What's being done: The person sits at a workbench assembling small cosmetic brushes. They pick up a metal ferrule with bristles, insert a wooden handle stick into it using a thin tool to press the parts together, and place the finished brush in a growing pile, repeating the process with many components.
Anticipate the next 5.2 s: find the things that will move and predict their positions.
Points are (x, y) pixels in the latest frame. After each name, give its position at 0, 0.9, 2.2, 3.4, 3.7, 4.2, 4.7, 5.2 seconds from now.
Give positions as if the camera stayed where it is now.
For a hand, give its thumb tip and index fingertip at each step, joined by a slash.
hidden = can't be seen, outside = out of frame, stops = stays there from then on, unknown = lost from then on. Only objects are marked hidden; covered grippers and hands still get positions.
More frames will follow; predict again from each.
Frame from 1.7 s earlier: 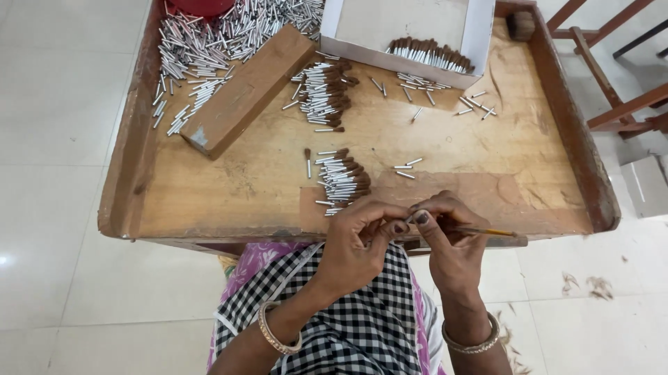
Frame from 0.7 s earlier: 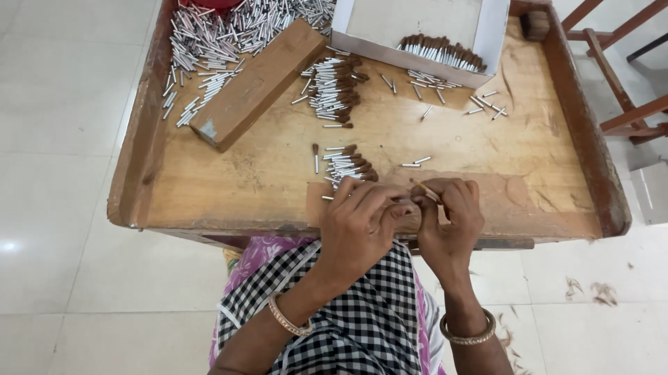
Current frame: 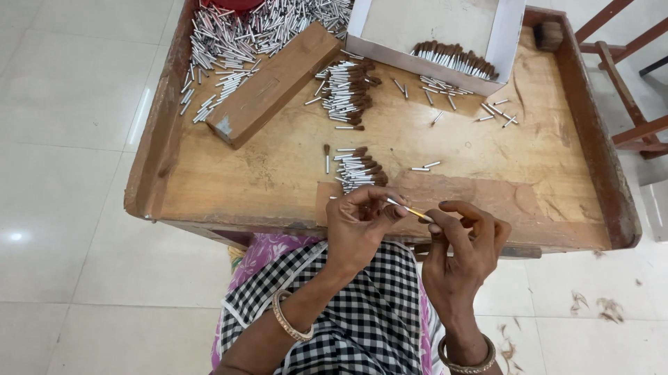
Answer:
thin yellow-tipped stick tool: (435, 221) hidden (444, 225) (427, 209) (431, 167) (447, 218) (456, 227) (465, 236)
single silver ferrule with bristles: (395, 203) (415, 219) hidden hidden hidden hidden hidden hidden
single silver ferrule with bristles: (420, 169) (420, 169) (407, 208) (392, 195) hidden hidden hidden hidden
single silver ferrule with bristles: (432, 164) (432, 164) (432, 164) (432, 164) (424, 179) (389, 196) (406, 206) (409, 209)
left hand: (402, 208)/(401, 200) (416, 230)/(417, 224) (416, 211)/(414, 208) (386, 202)/(396, 194) (387, 199)/(392, 176) (398, 201)/(396, 194) (402, 211)/(408, 201) (407, 226)/(414, 221)
right hand: (439, 221)/(429, 213) (414, 231)/(417, 233) (444, 225)/(437, 217) (427, 208)/(421, 202) (442, 185)/(432, 177) (453, 217)/(444, 210) (434, 213)/(433, 207) (448, 219)/(429, 206)

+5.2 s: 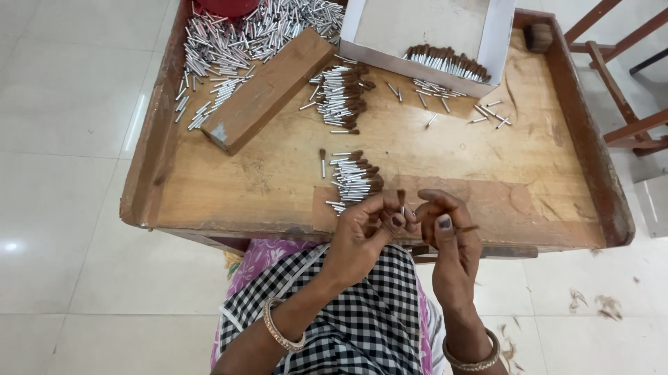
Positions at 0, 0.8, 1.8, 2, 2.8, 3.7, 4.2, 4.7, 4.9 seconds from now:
thin yellow-tipped stick tool: (459, 230) (412, 140) (428, 215) (422, 217) hidden (427, 158) (436, 214) (421, 217) hidden
single silver ferrule with bristles: (431, 121) (396, 153) (377, 199) (387, 200) (400, 205) hidden hidden hidden hidden
single silver ferrule with bristles: (391, 89) (391, 89) (391, 89) (391, 89) (391, 89) (398, 162) (386, 190) (385, 193) (410, 208)
left hand: (402, 222)/(409, 217) (378, 185)/(374, 160) (390, 202)/(388, 199) (388, 202)/(392, 195) (401, 215)/(407, 209) (379, 182)/(385, 163) (392, 194)/(392, 188) (393, 201)/(396, 192) (399, 216)/(407, 207)
right hand: (442, 214)/(423, 202) (407, 154)/(407, 151) (438, 213)/(426, 207) (423, 213)/(417, 208) (415, 217)/(413, 204) (428, 154)/(424, 149) (446, 212)/(434, 204) (425, 211)/(418, 210) (425, 208)/(421, 197)

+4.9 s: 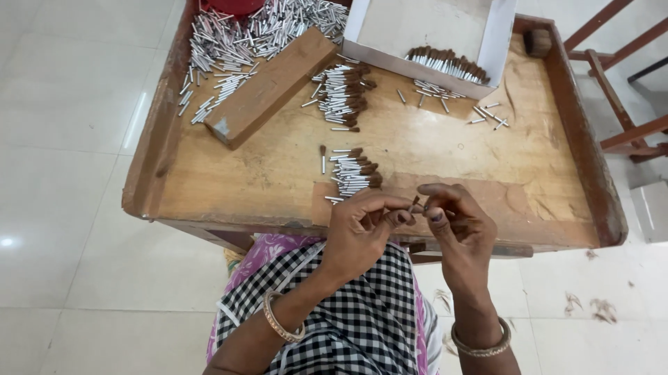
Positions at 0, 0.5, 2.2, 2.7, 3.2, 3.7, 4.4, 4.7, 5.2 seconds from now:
bunch of silver brush heads with brown bristles: (354, 174) (354, 174) (354, 174) (354, 174) (362, 169) (359, 161) stops
single silver ferrule with bristles: (414, 204) (393, 195) hidden hidden hidden hidden hidden hidden hidden
single silver ferrule with bristles: (323, 159) (323, 159) (321, 120) hidden hidden hidden hidden hidden hidden
left hand: (402, 213)/(410, 204) (398, 206)/(402, 206) (226, 354)/(328, 313) (306, 138)/(312, 109) (329, 154)/(336, 124) (307, 160)/(322, 129) (306, 164)/(328, 135) (323, 165)/(331, 134) (328, 133)/(336, 107)
right hand: (428, 205)/(424, 194) (428, 204)/(412, 192) (348, 116)/(335, 108) (399, 136)/(392, 114) (393, 144)/(379, 122) (366, 208)/(364, 185) (373, 208)/(368, 198) (379, 200)/(384, 176) (375, 197)/(353, 127)

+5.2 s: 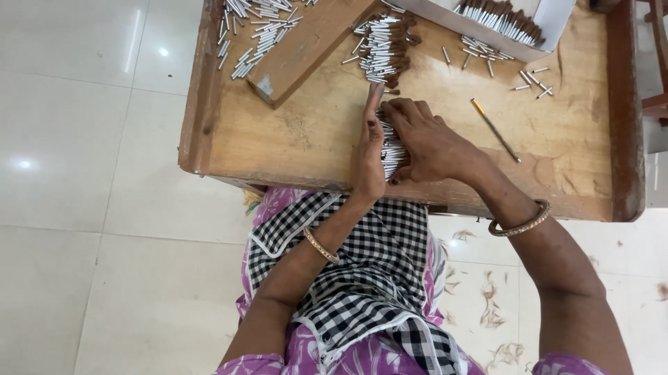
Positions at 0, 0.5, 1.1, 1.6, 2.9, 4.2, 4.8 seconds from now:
bunch of silver brush heads with brown bristles: (395, 146) (402, 157) (389, 134) (393, 135) (377, 125) (480, 211) (503, 195)
left hand: (369, 121)/(375, 86) (389, 152)/(392, 110) (326, 134)/(339, 89) (309, 129)/(323, 107) (313, 142)/(343, 132) (612, 221)/(615, 141) outside/(662, 126)
right hand: (404, 182)/(389, 106) (401, 181)/(391, 153) (393, 141)/(390, 120) (399, 149)/(397, 125) (385, 120)/(398, 105) (464, 219)/(490, 192) (478, 199)/(492, 189)

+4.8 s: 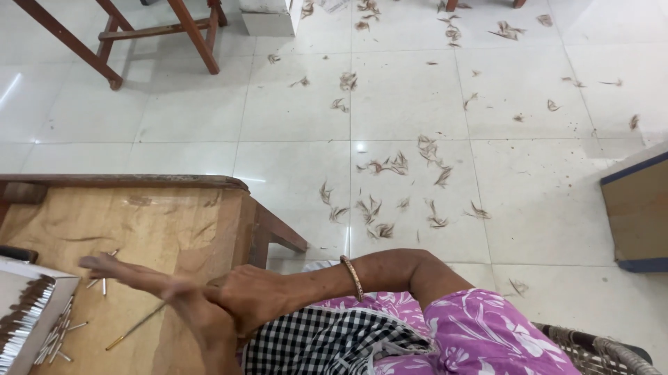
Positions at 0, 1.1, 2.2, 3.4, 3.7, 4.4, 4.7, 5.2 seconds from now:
bunch of silver brush heads with brown bristles: (221, 302) (214, 323) (225, 304) (230, 305) (247, 300) (256, 308) (249, 311) (250, 315)
left hand: (162, 292)/(107, 262) (166, 319)/(96, 285) (182, 314)/(173, 310) (232, 330)/(228, 325) (220, 340)/(207, 337) (222, 341)/(215, 331) (207, 339)/(199, 328) (214, 329)/(208, 331)
right hand: (226, 326)/(217, 306) (224, 345)/(213, 326) (212, 329)/(166, 290) (222, 333)/(185, 289) (223, 332)/(207, 265) (239, 328)/(212, 295) (229, 326)/(204, 294) (229, 337)/(204, 294)

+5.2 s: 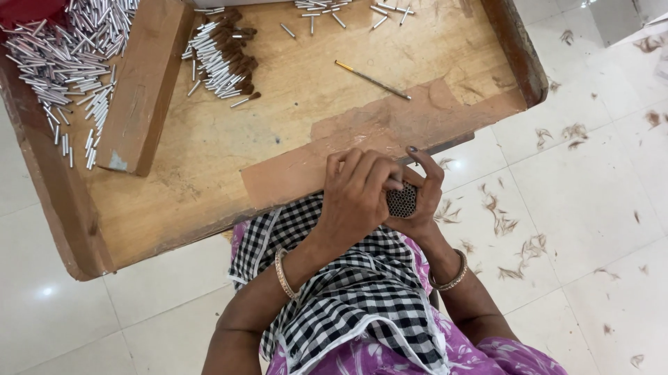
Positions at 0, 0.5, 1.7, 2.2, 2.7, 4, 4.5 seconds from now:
bunch of silver brush heads with brown bristles: (401, 199) (398, 200) outside outside stops
bunch of silver brush heads with brown bristles: (223, 58) (223, 58) (223, 58) (223, 58) (211, 66) (195, 115) (195, 115)
left hand: (390, 178)/(392, 176) (381, 185)/(389, 183) (278, 153)/(270, 139) (261, 147)/(254, 134) (178, 155)/(153, 134) (247, 200)/(202, 175) (243, 201)/(209, 175)
right hand: (371, 189)/(419, 152) (369, 194)/(411, 155) outside outside (183, 103)/(162, 52) (255, 170)/(216, 156) (272, 165)/(234, 152)

